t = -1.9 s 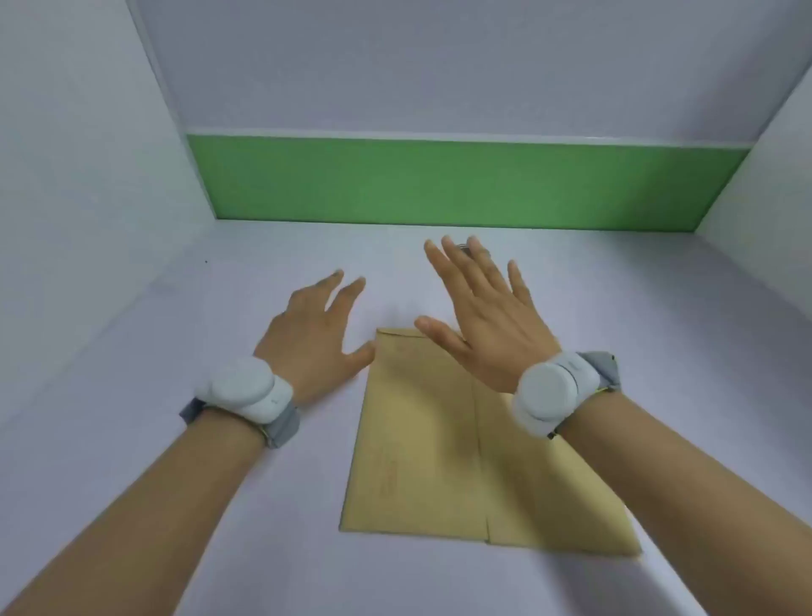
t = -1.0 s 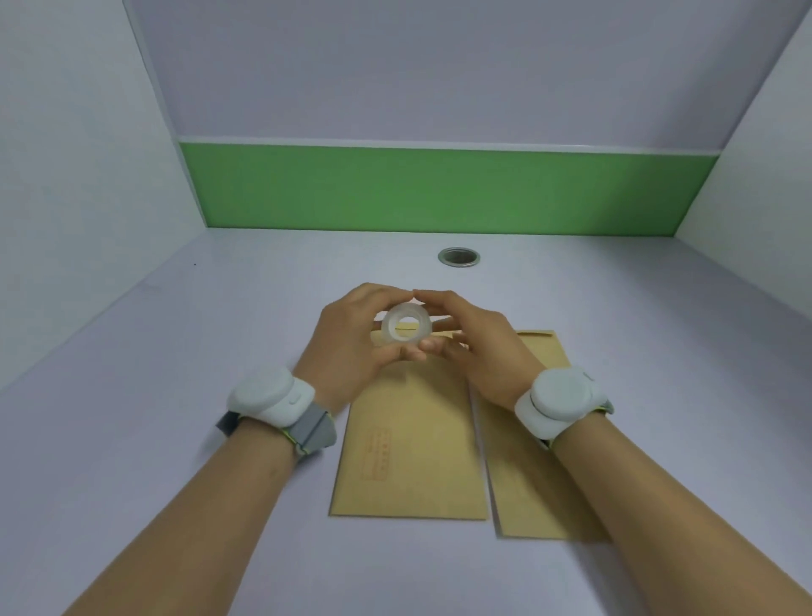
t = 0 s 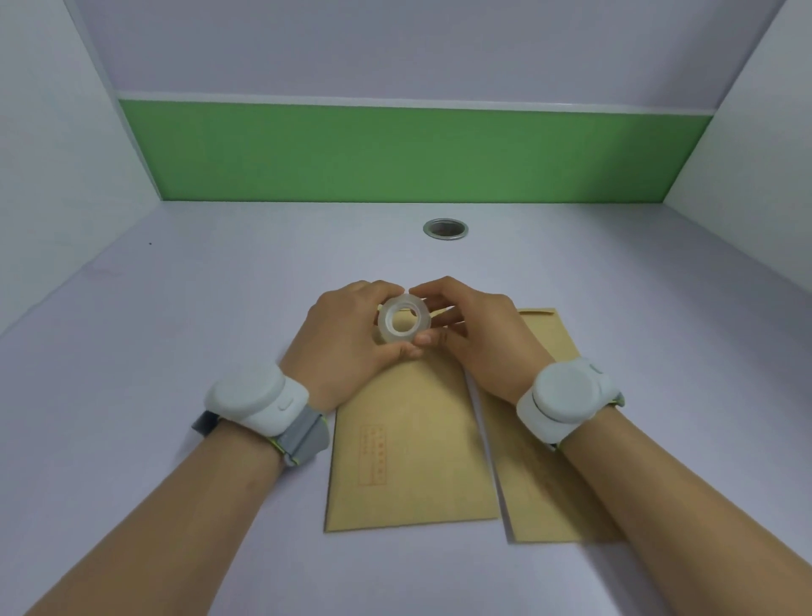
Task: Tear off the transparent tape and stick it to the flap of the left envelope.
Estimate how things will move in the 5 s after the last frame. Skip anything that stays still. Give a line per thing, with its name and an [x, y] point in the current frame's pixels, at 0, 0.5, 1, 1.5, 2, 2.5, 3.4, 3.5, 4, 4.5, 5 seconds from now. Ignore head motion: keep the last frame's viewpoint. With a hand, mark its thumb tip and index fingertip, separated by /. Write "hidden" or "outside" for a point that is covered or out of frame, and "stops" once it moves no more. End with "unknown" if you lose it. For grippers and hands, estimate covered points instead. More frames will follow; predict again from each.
roll of transparent tape: [403, 319] [400, 323] [401, 315] [401, 312] [398, 307] [398, 306] [396, 308] [395, 309] [402, 297] [424, 309] [419, 311]
left hand: [429, 346]/[410, 292] [424, 348]/[408, 297] [424, 343]/[409, 283] [431, 331]/[401, 295] [435, 318]/[398, 294] [436, 315]/[398, 292] [439, 316]/[392, 294] [439, 317]/[392, 294] [436, 312]/[393, 274] [419, 306]/[418, 339] [409, 316]/[392, 351]
right hand: [416, 332]/[409, 294] [412, 339]/[406, 301] [416, 324]/[410, 293] [421, 309]/[411, 282] [422, 305]/[424, 299] [422, 302]/[414, 287] [423, 304]/[424, 300] [421, 305]/[424, 302] [418, 298]/[432, 284] [418, 319]/[409, 306] [445, 320]/[404, 307]

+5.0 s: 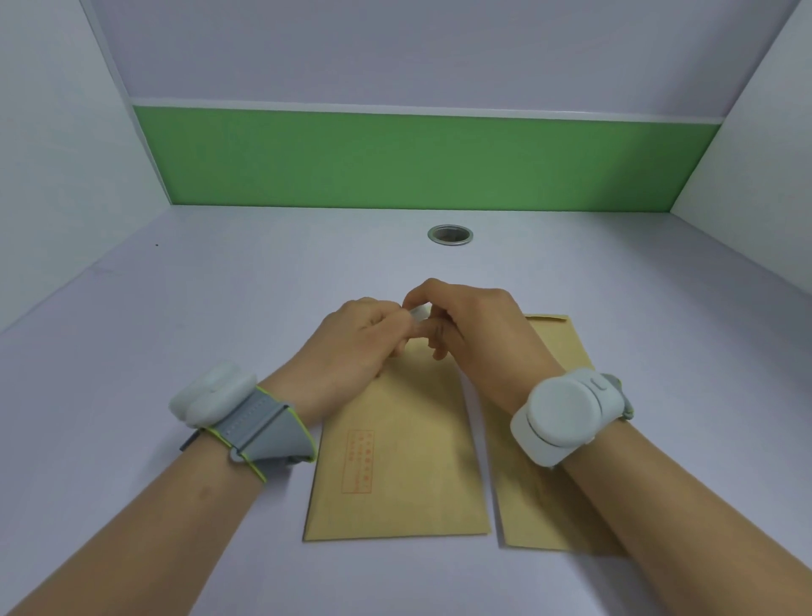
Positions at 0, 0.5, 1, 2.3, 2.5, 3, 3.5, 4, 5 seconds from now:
left hand: [409, 316]/[392, 352] [403, 308]/[400, 351] [393, 304]/[395, 349] [399, 321]/[388, 345] [398, 317]/[394, 347] [401, 312]/[391, 345] [405, 311]/[396, 347] [411, 301]/[434, 315] [426, 307]/[421, 302]
right hand: [446, 322]/[405, 309] [443, 321]/[402, 308] [436, 321]/[401, 309] [436, 320]/[401, 308] [453, 320]/[405, 304] [442, 319]/[401, 306] [449, 323]/[402, 305] [446, 307]/[409, 274] [442, 295]/[437, 294]

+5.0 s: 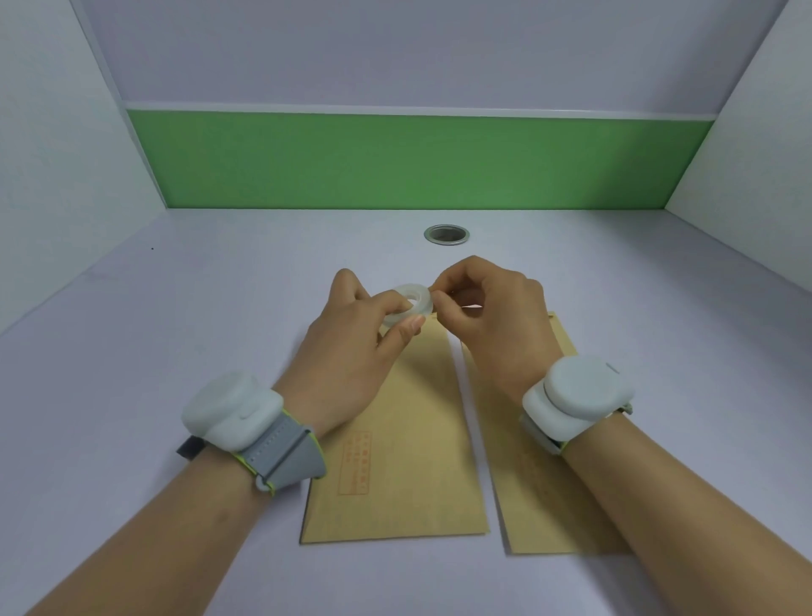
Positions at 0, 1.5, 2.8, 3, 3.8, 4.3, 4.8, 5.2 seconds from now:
roll of transparent tape: [409, 302] [412, 301] [345, 303] [353, 287] [357, 278] [385, 300] [393, 294] [386, 304]
left hand: [422, 308]/[418, 303] [425, 307]/[430, 316] [381, 288]/[343, 315] [381, 282]/[343, 298] [388, 289]/[396, 291] [414, 300]/[404, 270] [408, 310]/[391, 307] [400, 313]/[381, 321]
right hand: [438, 296]/[433, 294] [439, 291]/[438, 290] [455, 284]/[469, 286] [465, 280]/[482, 273] [445, 258]/[437, 243] [415, 308]/[413, 273] [421, 311]/[416, 311] [409, 307]/[409, 319]

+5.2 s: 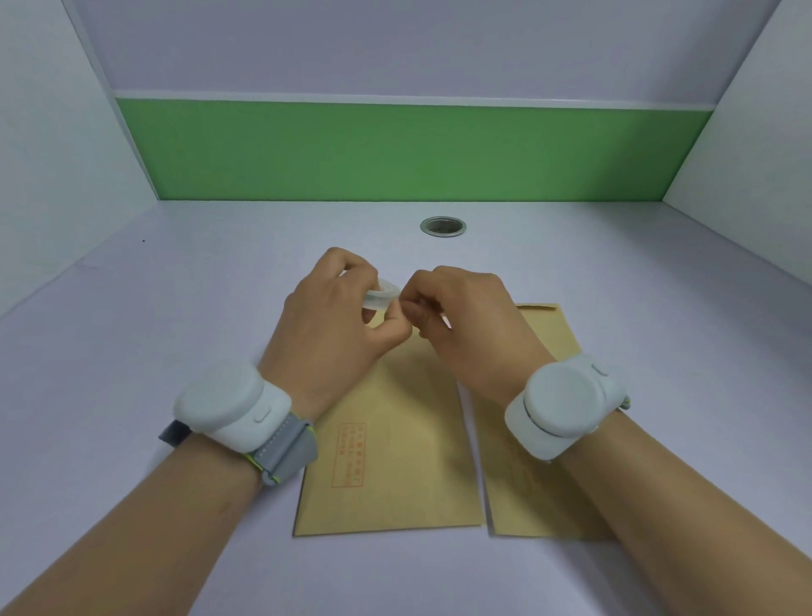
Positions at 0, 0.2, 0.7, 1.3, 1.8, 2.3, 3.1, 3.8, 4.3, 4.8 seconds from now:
roll of transparent tape: [381, 295] [384, 295] [387, 282] [462, 291] [333, 303] hidden hidden hidden hidden [275, 311]
brown paper envelope: [391, 413] [391, 413] [391, 413] [391, 413] [391, 413] [391, 413] [398, 418] [403, 417] [438, 438] [435, 443]
strip of transparent tape: hidden hidden hidden hidden hidden [424, 301] [428, 305] [409, 277] [400, 292] [400, 302]
left hand: [395, 305]/[376, 313] [399, 301]/[384, 305] [404, 296]/[384, 294] [485, 309]/[466, 308] [352, 298]/[331, 287] [349, 301]/[350, 280] [362, 308]/[364, 286] [364, 268]/[384, 255] [383, 280]/[413, 285] [387, 286]/[421, 289]
right hand: [404, 298]/[404, 311] [409, 301]/[405, 313] [416, 290]/[415, 306] [472, 258]/[465, 278] [444, 282]/[428, 264] [427, 294]/[434, 302] [451, 302]/[428, 299] [413, 273]/[412, 284] [405, 291]/[411, 304] [404, 296]/[414, 307]

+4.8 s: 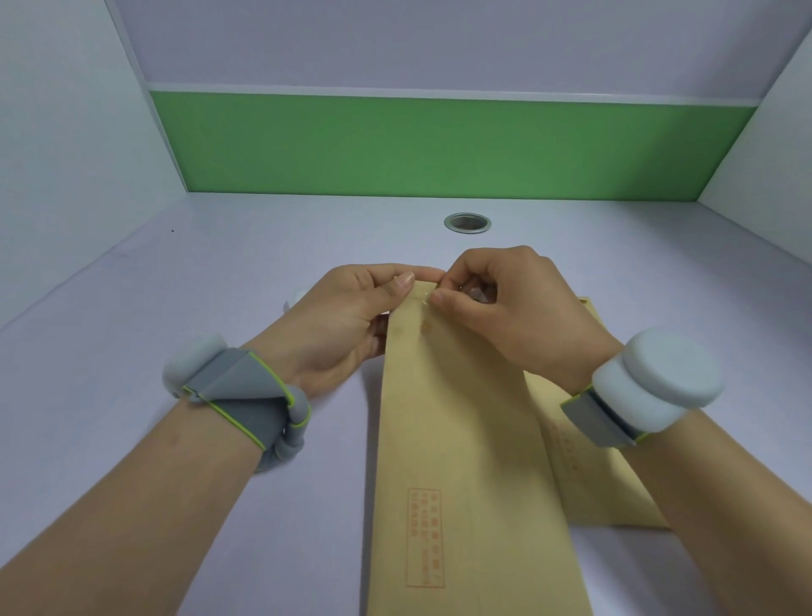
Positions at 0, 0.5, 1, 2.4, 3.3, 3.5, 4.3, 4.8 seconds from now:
brown paper envelope: [464, 442] [475, 448] [474, 446] [432, 419] [438, 411] stops
strip of transparent tape: [428, 297] [428, 301] [429, 297] [414, 272] [429, 272] [433, 270] [431, 264] [442, 273]
left hand: [415, 280]/[449, 284] [422, 287]/[454, 290] [428, 301]/[451, 285] [401, 270]/[420, 244] [385, 273]/[401, 245] [385, 268]/[402, 244] [385, 261]/[401, 232] [378, 269]/[427, 263]
right hand: [432, 290]/[441, 302] [437, 295]/[444, 307] [432, 292]/[451, 309] [522, 206]/[508, 232] [476, 243]/[475, 249] [481, 244]/[478, 256] [480, 253]/[478, 263] [479, 257]/[479, 272]

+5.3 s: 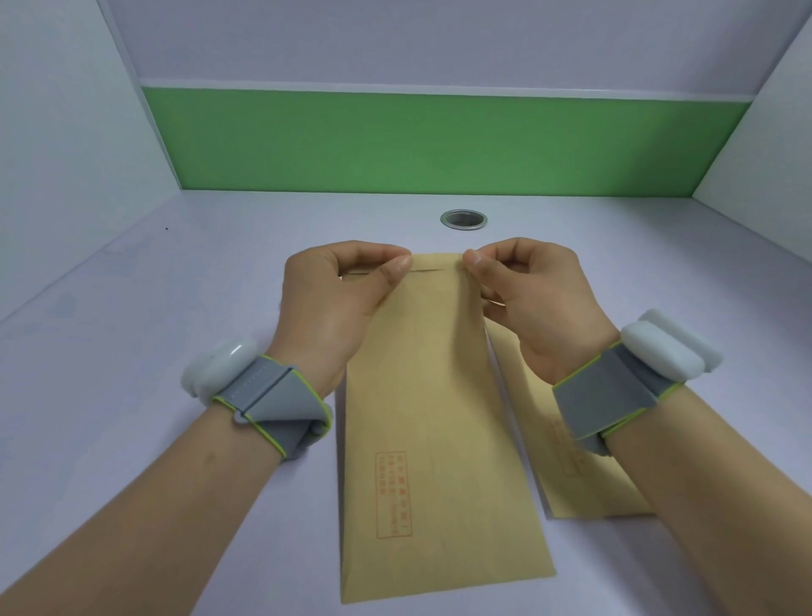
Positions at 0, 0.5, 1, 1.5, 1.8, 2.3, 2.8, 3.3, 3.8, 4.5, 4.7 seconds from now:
brown paper envelope: [430, 411] [443, 415] [446, 416] [440, 427] [437, 423] [426, 411] [428, 410] [426, 409] [430, 403] [426, 411] [428, 399]
strip of transparent tape: [434, 268] [435, 269] [423, 276] [429, 282] [430, 282] [419, 274] [420, 273] [419, 271] [419, 269] [429, 273] [435, 274]
left hand: [410, 257]/[412, 254] [409, 267]/[394, 228] [410, 272]/[406, 248] [414, 278]/[414, 263] [399, 276]/[408, 263] [382, 267]/[386, 255] [385, 265]/[389, 252] [383, 263]/[387, 251] [381, 262]/[384, 250] [388, 258]/[397, 257] [375, 266]/[377, 257]
right hand: [466, 253]/[468, 265] [463, 253]/[500, 241] [428, 270]/[459, 253] [438, 281]/[448, 257] [460, 276]/[446, 259] [479, 260]/[473, 264] [456, 264]/[477, 262] [494, 281]/[472, 264] [473, 274]/[460, 262] [468, 272]/[467, 278] [476, 271]/[473, 280]

